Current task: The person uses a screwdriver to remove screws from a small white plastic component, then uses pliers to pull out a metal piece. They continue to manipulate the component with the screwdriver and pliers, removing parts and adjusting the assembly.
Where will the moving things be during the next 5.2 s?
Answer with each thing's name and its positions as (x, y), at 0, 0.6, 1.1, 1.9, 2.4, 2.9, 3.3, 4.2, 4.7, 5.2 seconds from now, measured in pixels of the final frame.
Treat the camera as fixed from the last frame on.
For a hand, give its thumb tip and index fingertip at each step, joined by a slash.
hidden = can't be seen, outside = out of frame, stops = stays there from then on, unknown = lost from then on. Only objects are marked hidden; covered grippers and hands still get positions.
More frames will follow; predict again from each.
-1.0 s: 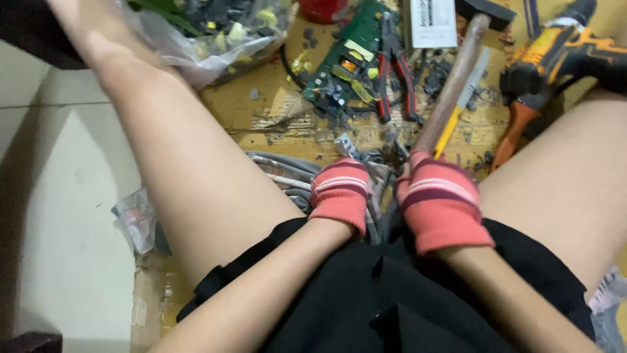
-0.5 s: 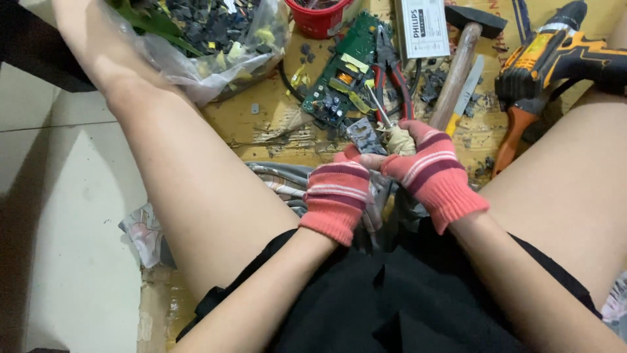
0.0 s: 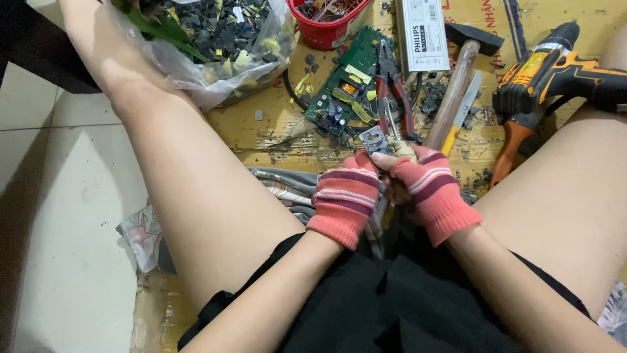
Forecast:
small white plastic component: (375, 143) (375, 150) (367, 141) (352, 143) (356, 158) (357, 156) (357, 150) (363, 152) (356, 154) (330, 146)
screwdriver with cream wrapped handle: (401, 146) (412, 140) (398, 142) (392, 123) (391, 144) (396, 142) (409, 183) (395, 174) (426, 142) (459, 137)
left hand: (365, 164)/(357, 162) (360, 170)/(357, 166) (360, 166)/(356, 164) (347, 164)/(342, 164) (346, 163)/(338, 167) (357, 163)/(347, 168) (366, 167)/(355, 174) (365, 162)/(352, 174) (360, 164)/(346, 179) (343, 162)/(328, 181)
right hand: (381, 166)/(382, 153) (399, 160)/(413, 136) (377, 159)/(395, 142) (402, 105)/(406, 106) (464, 134)/(463, 126) (402, 170)/(418, 151) (412, 198)/(413, 178) (405, 192)/(393, 171) (434, 161)/(433, 140) (374, 137)/(362, 127)

